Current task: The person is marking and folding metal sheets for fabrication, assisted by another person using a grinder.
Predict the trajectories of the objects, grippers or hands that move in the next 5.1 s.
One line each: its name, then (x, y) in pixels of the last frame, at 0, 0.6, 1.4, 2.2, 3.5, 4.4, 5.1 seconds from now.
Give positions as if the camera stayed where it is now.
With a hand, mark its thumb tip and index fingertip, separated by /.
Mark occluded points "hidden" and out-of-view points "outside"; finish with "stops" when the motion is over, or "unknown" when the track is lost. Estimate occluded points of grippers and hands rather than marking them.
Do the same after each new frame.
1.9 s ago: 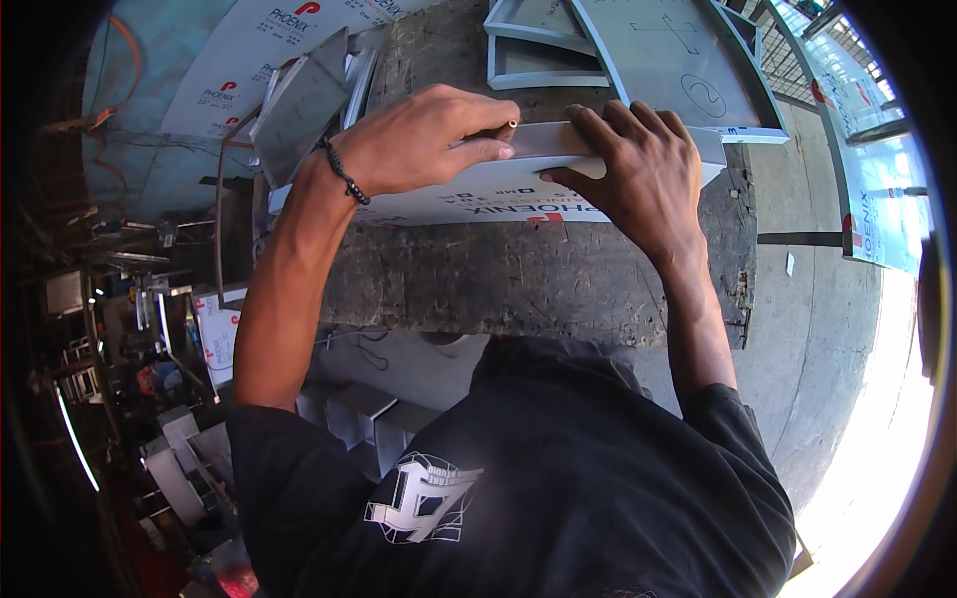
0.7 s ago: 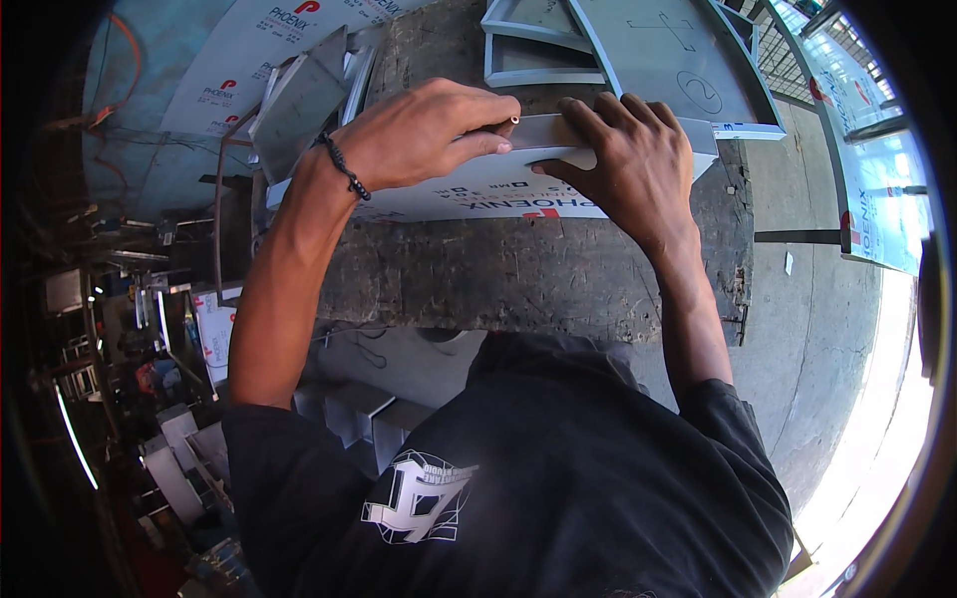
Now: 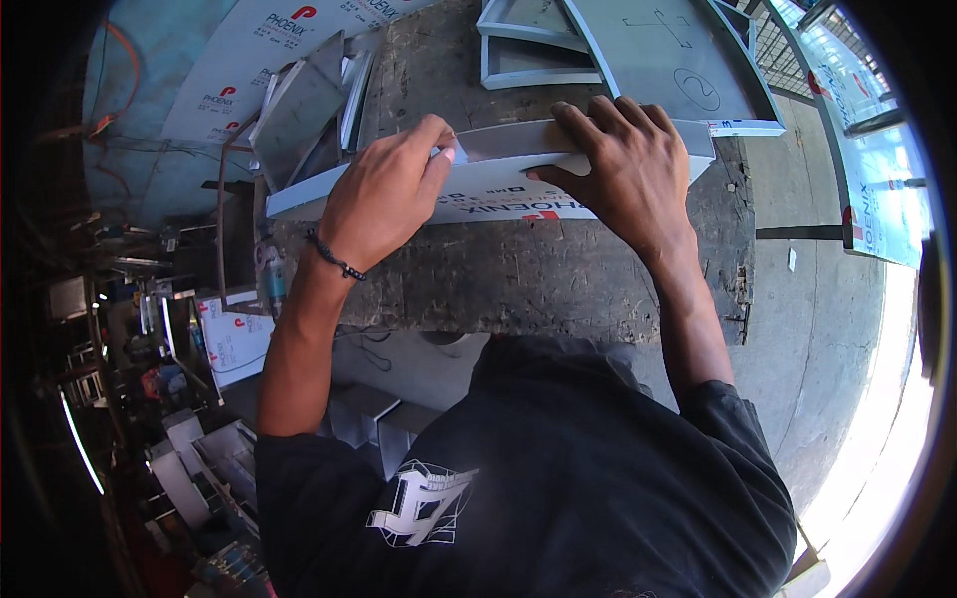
small copper-tipped scribing tool: (446, 145) (480, 141) (443, 145) (463, 101) (502, 108) (490, 113) (483, 99)
left hand: (449, 151)/(438, 144) (468, 154)/(447, 144) (457, 150)/(430, 156) (489, 109)/(467, 130) (514, 120)/(487, 123) (507, 125)/(483, 127) (498, 104)/(478, 108)
right hand: (545, 167)/(564, 102) (542, 167)/(563, 107) (544, 166)/(562, 105) (544, 169)/(561, 101) (538, 145)/(547, 89) stops

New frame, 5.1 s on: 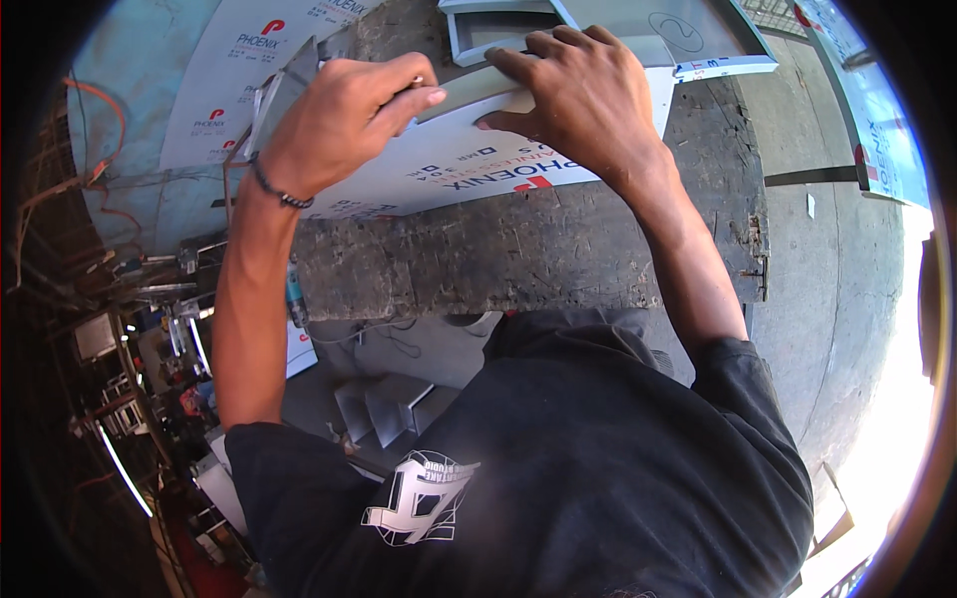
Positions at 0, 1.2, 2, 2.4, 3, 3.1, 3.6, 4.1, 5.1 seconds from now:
small copper-tipped scribing tool: (417, 84) (415, 93) (424, 85) (422, 80) (434, 84) (435, 86) (393, 97) (410, 82) (416, 89)
left hand: (432, 85)/(416, 94) (434, 99)/(415, 98) (440, 90)/(420, 95) (439, 85)/(420, 90) (444, 93)/(422, 95) (445, 93)/(423, 95) (406, 94)/(385, 100) (437, 85)/(411, 98) (438, 87)/(414, 103)

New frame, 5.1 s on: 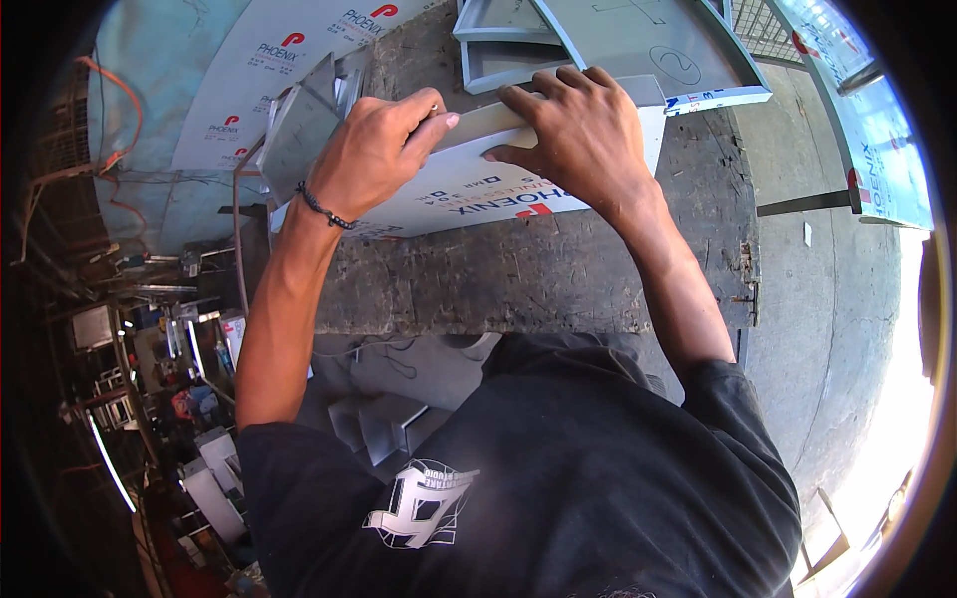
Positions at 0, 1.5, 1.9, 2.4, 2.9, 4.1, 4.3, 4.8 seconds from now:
small copper-tipped scribing tool: (432, 112) (428, 117) (433, 112) (426, 122) (409, 124) hidden hidden (420, 138)
left hand: (453, 112)/(429, 125) (446, 120)/(426, 127) (455, 114)/(433, 124) (441, 123)/(418, 127) (427, 120)/(405, 123) (402, 157)/(380, 161) (349, 172)/(340, 180) (419, 148)/(394, 143)

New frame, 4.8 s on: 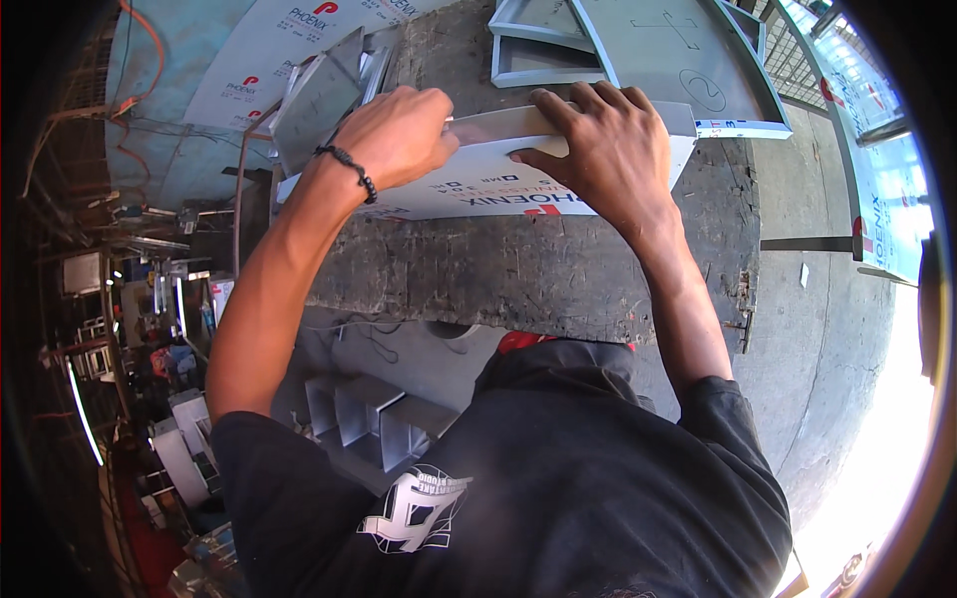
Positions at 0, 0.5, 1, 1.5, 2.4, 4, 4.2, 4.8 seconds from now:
folded stainless steel tray with Phoenix film: (490, 172) (493, 172) (486, 172) (491, 172) (487, 170) (452, 186) (442, 191) (437, 202)
small copper-tipped scribing tool: (449, 120) (365, 142) (437, 129) (431, 132) hidden hidden hidden hidden
crumpled strip of protective film: hidden hidden hidden hidden hidden (456, 142) (452, 147) (451, 161)
left hand: (446, 129)/(422, 120) (372, 147)/(346, 153) (436, 133)/(420, 128) (435, 138)/(409, 134) (431, 125)/(415, 130) (416, 112)/(413, 124) (409, 114)/(410, 128) (411, 119)/(414, 136)
right hand: (526, 149)/(546, 95) (526, 150)/(550, 99) (528, 154)/(549, 93) (528, 157)/(548, 104) (525, 151)/(547, 94) (455, 132)/(449, 125) (455, 139)/(450, 132) (458, 160)/(452, 147)

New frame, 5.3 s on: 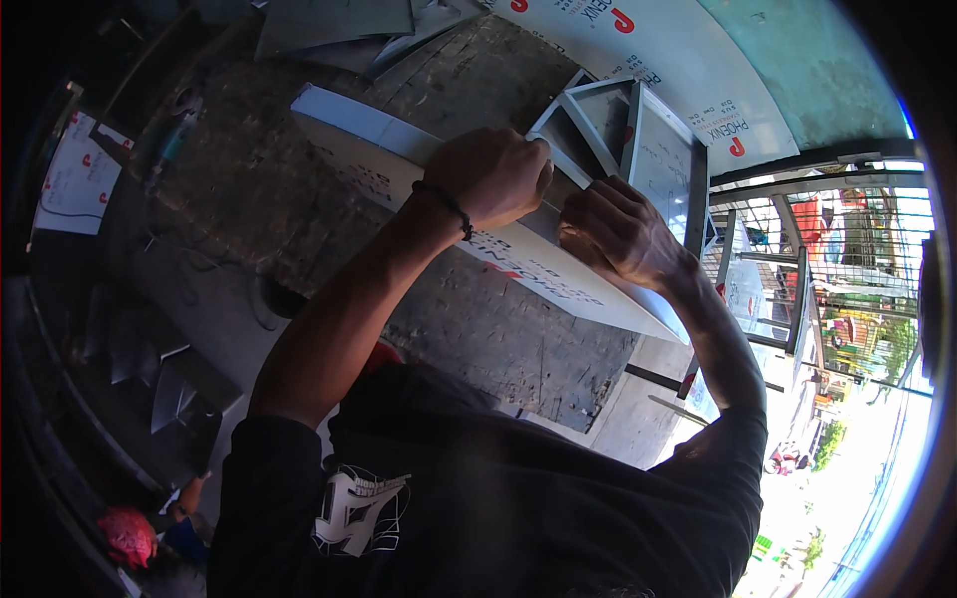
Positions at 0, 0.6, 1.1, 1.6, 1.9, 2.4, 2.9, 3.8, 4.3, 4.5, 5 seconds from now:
folded stainless steel tray with Phoenix film: (508, 242) (500, 245) (504, 243) (505, 240) (505, 236) (507, 230) (519, 246) (498, 227) stops
crumpled strip of protective film: (562, 227) (556, 216) (552, 210) (551, 196) (552, 197) (554, 201) (556, 198) (534, 195) (533, 185) (531, 193) (523, 176)
left hand: (545, 159)/(520, 165) (542, 168)/(522, 170) (537, 163)/(517, 164) (539, 158)/(520, 156) (543, 145)/(527, 146) (558, 147)/(536, 144) (544, 210)/(530, 193) (496, 117)/(485, 111) (493, 126)/(488, 120) (491, 119)/(486, 113) (501, 139)/(491, 133)
right hand: (565, 237)/(570, 217) (563, 231)/(571, 224) (569, 235)/(556, 223) (558, 218)/(563, 202) (557, 218)/(562, 203) (555, 207)/(566, 194) (557, 206)/(565, 193) (532, 207)/(535, 189) (534, 191)/(532, 175) (530, 200)/(534, 186) (529, 183)/(533, 170)

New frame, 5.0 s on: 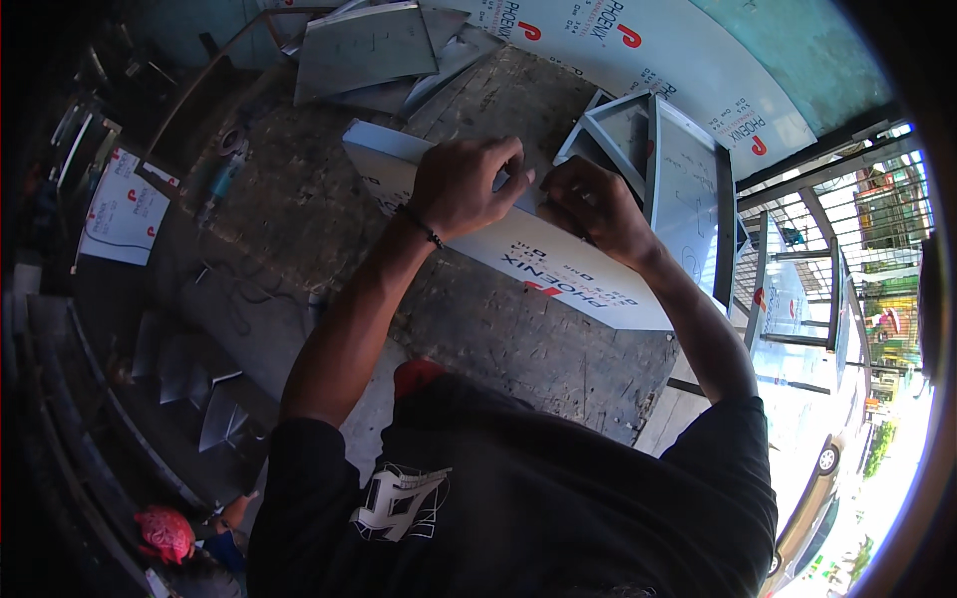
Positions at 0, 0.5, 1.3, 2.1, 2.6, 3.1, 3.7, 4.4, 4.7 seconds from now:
folded stainless steel tray with Phoenix film: (523, 244) (523, 244) (547, 250) (545, 309) (536, 326) (528, 327) (517, 319) (508, 312) (507, 312)
crumpled strip of protective film: (544, 194) (541, 198) (566, 232) hidden hidden hidden hidden hidden hidden
blue-white strip of protective film: hidden hidden hidden (516, 320) (497, 358) (438, 333) (431, 345) (427, 349) (438, 355)
left hand: (521, 162)/(512, 159) (521, 171)/(512, 163) (524, 204)/(503, 193) (523, 319)/(506, 306) (497, 352)/(498, 344) (441, 299)/(441, 293) (448, 328)/(414, 319) (443, 335)/(427, 332) (449, 325)/(434, 326)
right hand: (551, 200)/(553, 188) (547, 207)/(555, 193) (596, 286)/(627, 244) (566, 385)/(579, 370) (556, 401)/(564, 389) (550, 404)/(557, 389) (562, 400)/(567, 389) (555, 400)/(572, 381) (554, 401)/(569, 377)

